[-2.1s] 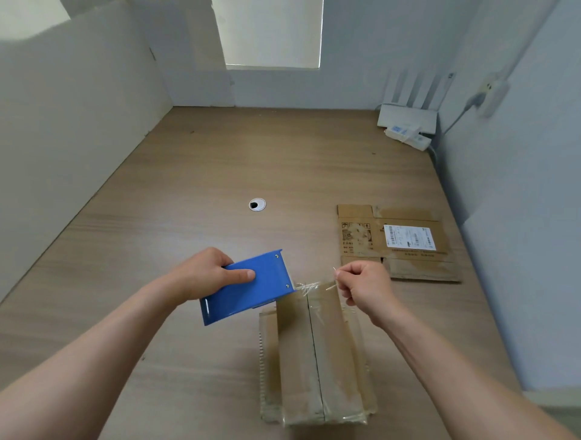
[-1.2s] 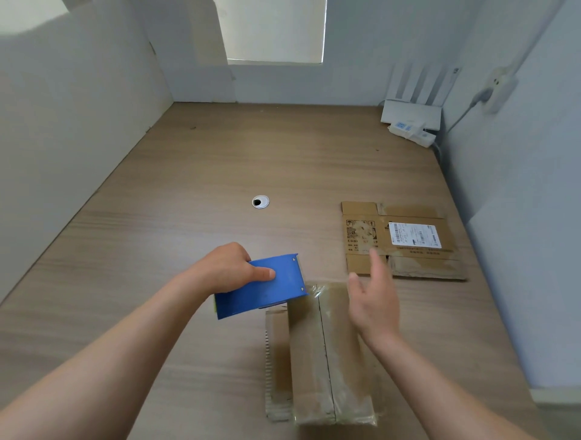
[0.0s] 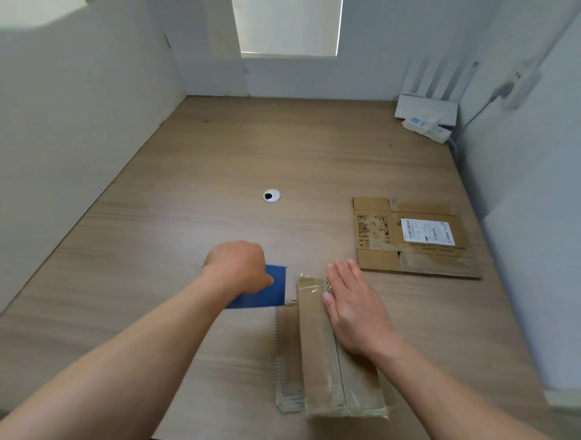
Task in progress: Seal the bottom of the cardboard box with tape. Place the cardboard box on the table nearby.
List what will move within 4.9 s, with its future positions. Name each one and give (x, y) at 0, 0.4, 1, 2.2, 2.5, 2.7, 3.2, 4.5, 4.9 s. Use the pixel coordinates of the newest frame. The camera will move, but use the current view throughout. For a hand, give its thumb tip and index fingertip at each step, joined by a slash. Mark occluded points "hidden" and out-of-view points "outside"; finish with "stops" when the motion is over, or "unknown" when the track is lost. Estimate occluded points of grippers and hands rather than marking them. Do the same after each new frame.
blue tape dispenser: (254, 289) (218, 303) (216, 316) stops
narrow brown cardboard box: (336, 348) (332, 350) (337, 352) (335, 348) (332, 353) (330, 356) (376, 367) (382, 368) (379, 350)
left hand: (260, 269)/(247, 271) (220, 316)/(214, 313) (327, 282)/(326, 274) (302, 256)/(281, 259) (338, 353)/(299, 317) (335, 351)/(297, 321) (292, 350)/(322, 353) (330, 402)/(310, 346) (341, 406)/(330, 354)
right hand: (326, 289)/(332, 260) (326, 288)/(331, 261) (329, 286)/(330, 261) (355, 265)/(365, 258) (354, 354)/(364, 318) (357, 350)/(367, 321) (486, 371)/(406, 366) (400, 315)/(397, 291) (387, 257)/(398, 257)

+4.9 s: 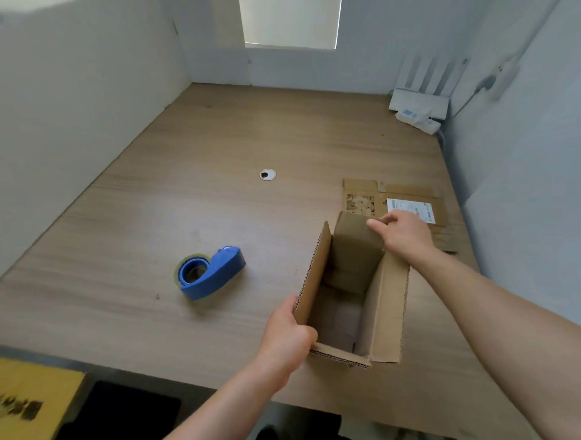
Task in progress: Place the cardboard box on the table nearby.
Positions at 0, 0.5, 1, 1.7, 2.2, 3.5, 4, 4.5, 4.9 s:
narrow brown cardboard box: (352, 292) (353, 291) (348, 276) (221, 279) (48, 390) outside outside outside outside
left hand: (316, 336)/(310, 299) (317, 312)/(318, 287) (312, 322)/(310, 277) (172, 414)/(159, 346) outside unknown
right hand: (366, 219)/(377, 222) (375, 312)/(388, 282) (381, 317)/(393, 277) (271, 356)/(241, 295) outside unknown

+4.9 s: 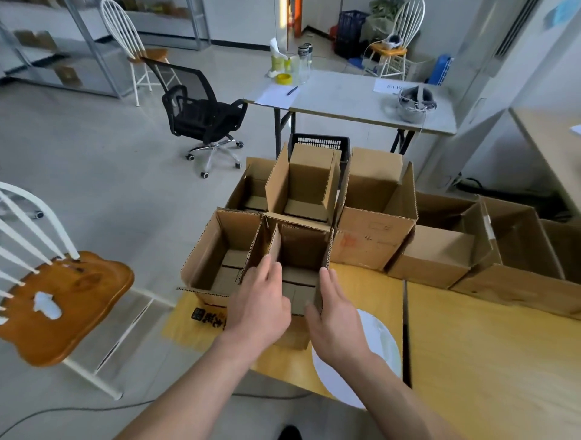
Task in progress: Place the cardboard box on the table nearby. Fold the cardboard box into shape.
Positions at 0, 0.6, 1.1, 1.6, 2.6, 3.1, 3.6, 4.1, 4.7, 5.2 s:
narrow brown cardboard box: (298, 279) (276, 271) (276, 271) hidden hidden hidden hidden hidden hidden hidden
left hand: (282, 289)/(278, 259) (428, 338)/(400, 315) outside unknown
right hand: (311, 300)/(322, 265) (449, 348)/(448, 332) outside unknown

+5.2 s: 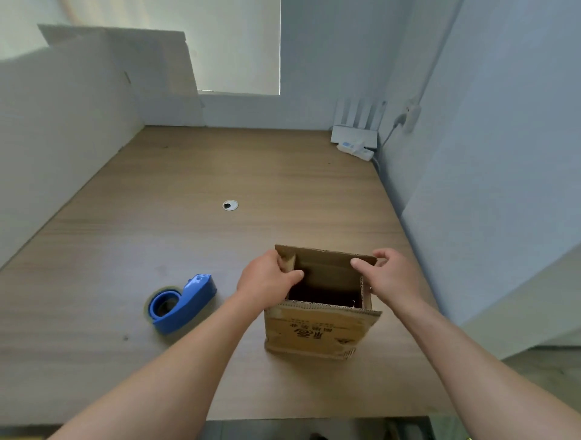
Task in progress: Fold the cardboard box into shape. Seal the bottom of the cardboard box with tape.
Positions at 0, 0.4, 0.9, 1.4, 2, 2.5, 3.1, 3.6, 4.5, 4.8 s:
blue tape dispenser: (182, 305) (182, 305) (182, 305) (182, 305) (182, 305) (183, 298) (220, 265) (262, 271) (227, 265) (243, 256)
printed cardboard box with white label: (320, 304) (319, 295) (313, 307) (304, 305) (288, 295) (276, 295) (285, 293) (294, 293) (290, 285) (291, 282)
left hand: (299, 269)/(284, 270) (300, 302)/(292, 280) (295, 297)/(288, 266) (279, 285)/(274, 274) (265, 269)/(261, 269) (208, 316)/(185, 297) (210, 283)/(205, 273) (246, 281)/(247, 271) (220, 271)/(206, 263) (257, 243)/(228, 240)
right hand: (352, 258)/(371, 252) (349, 278)/(356, 256) (338, 291)/(353, 299) (330, 278)/(328, 263) (297, 279)/(304, 273) (288, 284)/(293, 278) (293, 280)/(291, 275) (304, 275)/(293, 254) (312, 255)/(303, 261) (320, 246)/(323, 263)

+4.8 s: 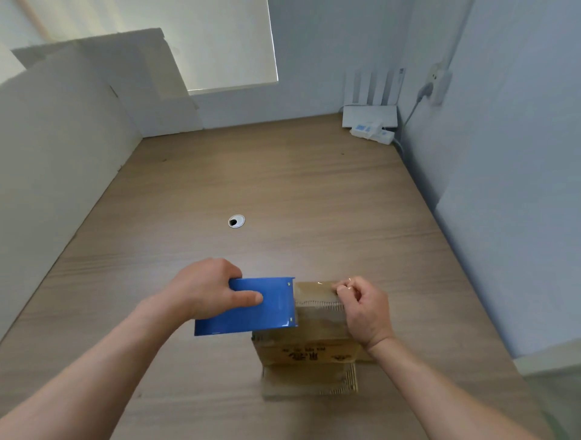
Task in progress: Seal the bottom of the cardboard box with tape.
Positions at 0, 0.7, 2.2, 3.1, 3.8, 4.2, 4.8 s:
blue tape dispenser: (247, 307) (285, 308) (197, 323) (194, 334) (217, 327) (216, 325) (213, 332)
printed cardboard box with white label: (309, 334) (312, 342) (300, 336) (293, 341) stops
left hand: (260, 293)/(225, 294) (306, 293)/(276, 286) (208, 313)/(180, 313) (199, 326)/(179, 327) (231, 297)/(212, 294) (233, 299)/(213, 294) (224, 299)/(211, 300)
right hand: (339, 284)/(345, 303) (374, 312)/(373, 328) (349, 303)/(345, 315) (347, 303)/(345, 329) (345, 302)/(340, 314) (345, 303)/(339, 312) (341, 303)/(352, 284)

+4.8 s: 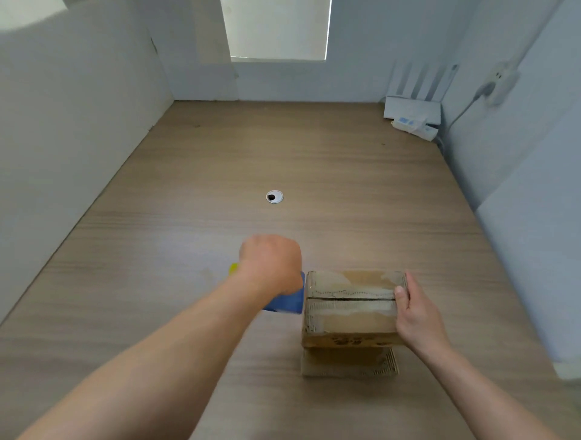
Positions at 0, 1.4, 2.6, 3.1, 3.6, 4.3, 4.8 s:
blue tape dispenser: (280, 298) (229, 312) (278, 271) (292, 272) (296, 274) (288, 284) (300, 282)
printed cardboard box with white label: (353, 317) (342, 345) (351, 335) (367, 320) (345, 332) (354, 334) (361, 351)
left hand: (291, 267)/(282, 266) (228, 299)/(205, 312) (278, 261)/(259, 271) (294, 263)/(272, 267) (302, 266)/(279, 270) (293, 275)/(270, 279) (304, 273)/(284, 274)
right hand: (399, 288)/(407, 270) (288, 286)/(305, 267) (340, 332)/(375, 281) (360, 266)/(353, 251) (349, 326)/(349, 297) (349, 317)/(339, 280) (357, 267)/(334, 260)

